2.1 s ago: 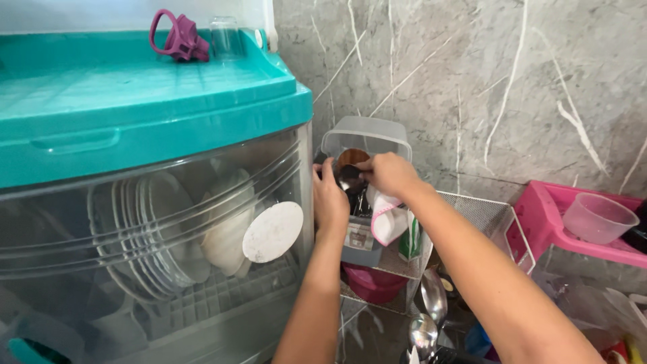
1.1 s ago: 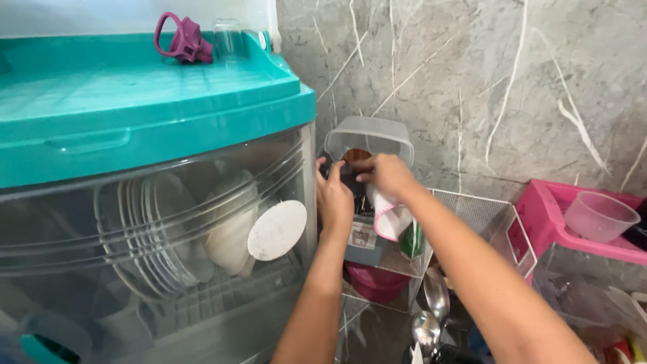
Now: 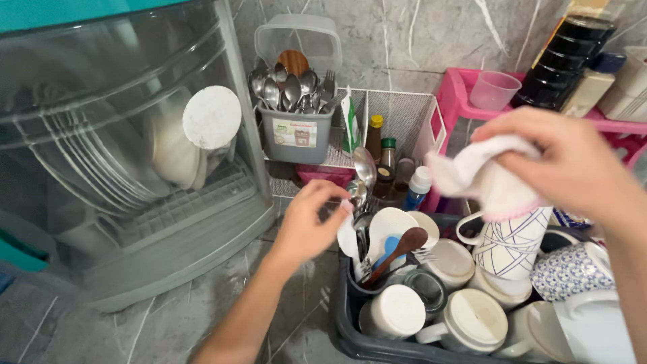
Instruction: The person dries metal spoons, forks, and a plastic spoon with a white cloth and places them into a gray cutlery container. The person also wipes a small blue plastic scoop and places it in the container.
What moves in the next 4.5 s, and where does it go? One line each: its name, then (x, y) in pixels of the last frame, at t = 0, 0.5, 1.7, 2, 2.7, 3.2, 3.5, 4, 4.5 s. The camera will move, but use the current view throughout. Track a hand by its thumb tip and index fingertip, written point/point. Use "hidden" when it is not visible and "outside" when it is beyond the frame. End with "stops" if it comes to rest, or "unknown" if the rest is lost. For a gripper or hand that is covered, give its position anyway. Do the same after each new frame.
white cloth with pink trim: (490, 177) (471, 221) (426, 197) (428, 175) (478, 134) (490, 162) (499, 170) (491, 175) (488, 180)
large metal spoon: (356, 194) (356, 191) (382, 131) (419, 122) (441, 148) (458, 162) (474, 150) (469, 164) (466, 171)
left hand: (349, 208)/(346, 198) (369, 187)/(347, 180) (379, 140)/(377, 124) (409, 138)/(409, 138) (425, 168)/(430, 156) (433, 181)/(438, 165) (437, 181)/(441, 166) (443, 185)/(446, 173) (443, 189)/(446, 177)
right hand: (496, 158)/(480, 135) (490, 203)/(496, 184) (432, 182)/(424, 149) (440, 147)/(436, 128) (447, 176)/(440, 150) (491, 177)/(493, 146) (466, 190)/(458, 165) (497, 183)/(498, 149) (506, 185)/(507, 150)

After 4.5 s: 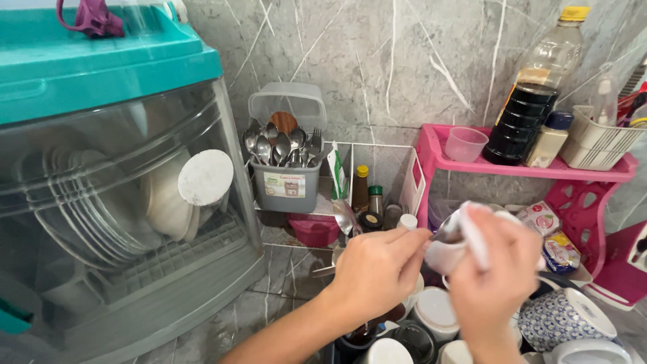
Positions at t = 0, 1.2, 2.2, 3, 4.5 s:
white cloth with pink trim: (465, 238) (426, 243) (433, 231) (396, 226) (392, 210)
large metal spoon: (447, 229) (424, 222) (403, 211) (387, 200) (381, 206)
left hand: (423, 249)/(425, 237) (403, 242)/(410, 236) (382, 235)/(389, 229) (374, 225)/(376, 220) (372, 232)/(380, 217)
right hand: (482, 243)/(478, 210) (442, 244)/(433, 221) (450, 216)/(453, 199) (417, 230)/(406, 205) (399, 217)/(388, 187)

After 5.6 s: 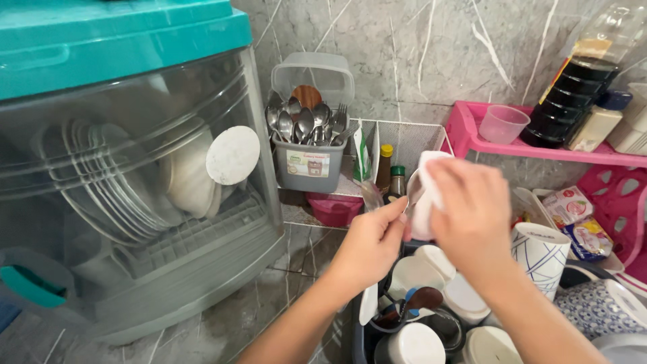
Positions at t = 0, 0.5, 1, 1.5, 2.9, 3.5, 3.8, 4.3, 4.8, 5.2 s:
white cloth with pink trim: (428, 192) (430, 186) (424, 176) (410, 174) (399, 250) (420, 250) (452, 219) (448, 276) (401, 310) (403, 304)
large metal spoon: (412, 192) (414, 186) (405, 192) (397, 184) (445, 173) (492, 137) (516, 149) (500, 144) (397, 165) (401, 174)
left hand: (402, 216)/(411, 209) (404, 212)/(413, 196) (398, 211)/(406, 193) (391, 205)/(401, 189) (276, 170)/(321, 145) (417, 261)/(426, 280) (414, 259)/(420, 288) (381, 241)/(396, 241) (401, 201)/(408, 208) (402, 211)/(407, 219)
right hand: (442, 204)/(435, 171) (440, 202)/(426, 173) (432, 198)/(420, 162) (423, 201)/(404, 166) (448, 185)/(423, 191) (506, 177)/(453, 201) (555, 138)/(494, 182) (517, 176)/(465, 228) (436, 201)/(399, 260) (443, 201)/(408, 262)

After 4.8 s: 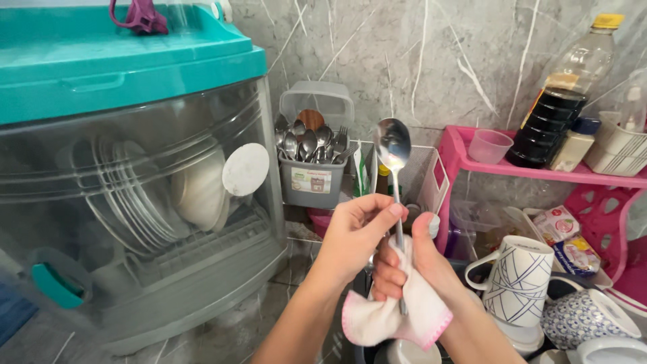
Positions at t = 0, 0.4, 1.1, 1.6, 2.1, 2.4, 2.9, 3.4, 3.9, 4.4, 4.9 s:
white cloth with pink trim: (399, 308) (401, 303) (431, 241) (434, 226) (443, 209) (436, 199) (478, 184) (405, 176) (335, 122) (323, 154) (362, 146)
large metal spoon: (395, 177) (398, 184) (429, 185) (440, 197) (435, 201) (423, 202) (406, 201) (361, 170) (315, 112) (296, 134) hidden
left hand: (398, 208)/(405, 215) (399, 217)/(404, 225) (402, 229)/(406, 225) (408, 250)/(413, 239) (407, 255)/(412, 247) (403, 250)/(406, 245) (384, 242)/(390, 235) (338, 213)/(335, 197) (312, 211)/(309, 200) (316, 207)/(314, 198) (327, 222)/(326, 214)
right hand: (430, 209)/(397, 262) (436, 209)/(405, 264) (433, 256)/(435, 236) (439, 247)/(424, 227) (445, 227)/(429, 204) (440, 221)/(422, 197) (483, 161)/(473, 138) (386, 152)/(386, 145) (319, 94)/(324, 94) (312, 129)/(289, 118) (335, 124)/(348, 106)

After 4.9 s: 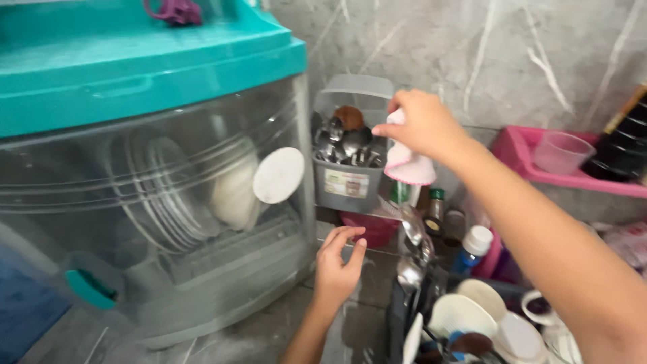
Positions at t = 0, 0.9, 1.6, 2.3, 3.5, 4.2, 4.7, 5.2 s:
white cloth with pink trim: (406, 157) (565, 315) (484, 298) (526, 284) (528, 301) (531, 300) (509, 297) (507, 310)
large metal spoon: (408, 274) (406, 249) (486, 264) (486, 302) (485, 292) (485, 291) (477, 287) (457, 277)
left hand: (362, 240)/(361, 231) (406, 266)/(407, 265) (449, 299)/(462, 287) (462, 319)/(473, 306) (464, 318)/(480, 322) (465, 325)/(484, 319) (460, 314)/(472, 310) (444, 300)/(442, 272)
right hand: (377, 131)/(393, 111) (595, 275)/(583, 259) (491, 319)/(469, 294) (531, 312)/(515, 279) (535, 318)/(517, 296) (523, 331)/(501, 307) (507, 322)/(489, 298) (521, 320)/(507, 304)

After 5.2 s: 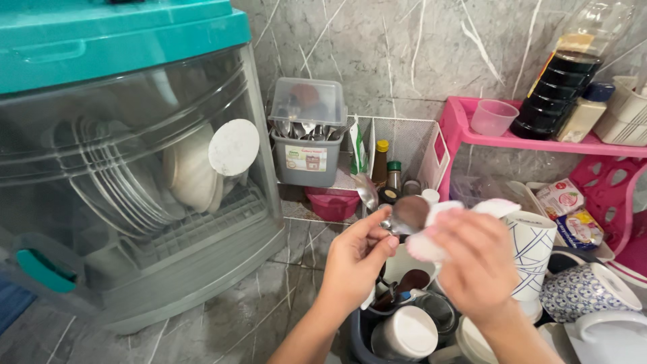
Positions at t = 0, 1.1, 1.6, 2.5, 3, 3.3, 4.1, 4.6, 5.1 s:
white cloth with pink trim: (440, 231) (456, 217) (469, 205) (414, 223) (421, 207) (412, 214) (418, 206) (414, 212) (419, 217)
large metal spoon: (404, 217) (424, 216) (419, 218) (412, 208) (409, 204) (415, 189) (418, 181) (418, 177) (423, 186)
left hand: (395, 239)/(393, 216) (406, 250)/(417, 226) (402, 251)/(416, 234) (396, 245)/(412, 232) (397, 230)/(411, 218) (397, 226)/(412, 212) (399, 226)/(412, 206) (397, 220)/(413, 200) (400, 231)/(417, 209)
right hand: (453, 239)/(438, 223) (452, 231)/(436, 217) (467, 223)/(453, 207) (419, 234)/(412, 215) (430, 213)/(422, 193) (416, 224)/(408, 200) (422, 217)/(420, 191) (421, 220)/(410, 195) (424, 225)/(419, 200)

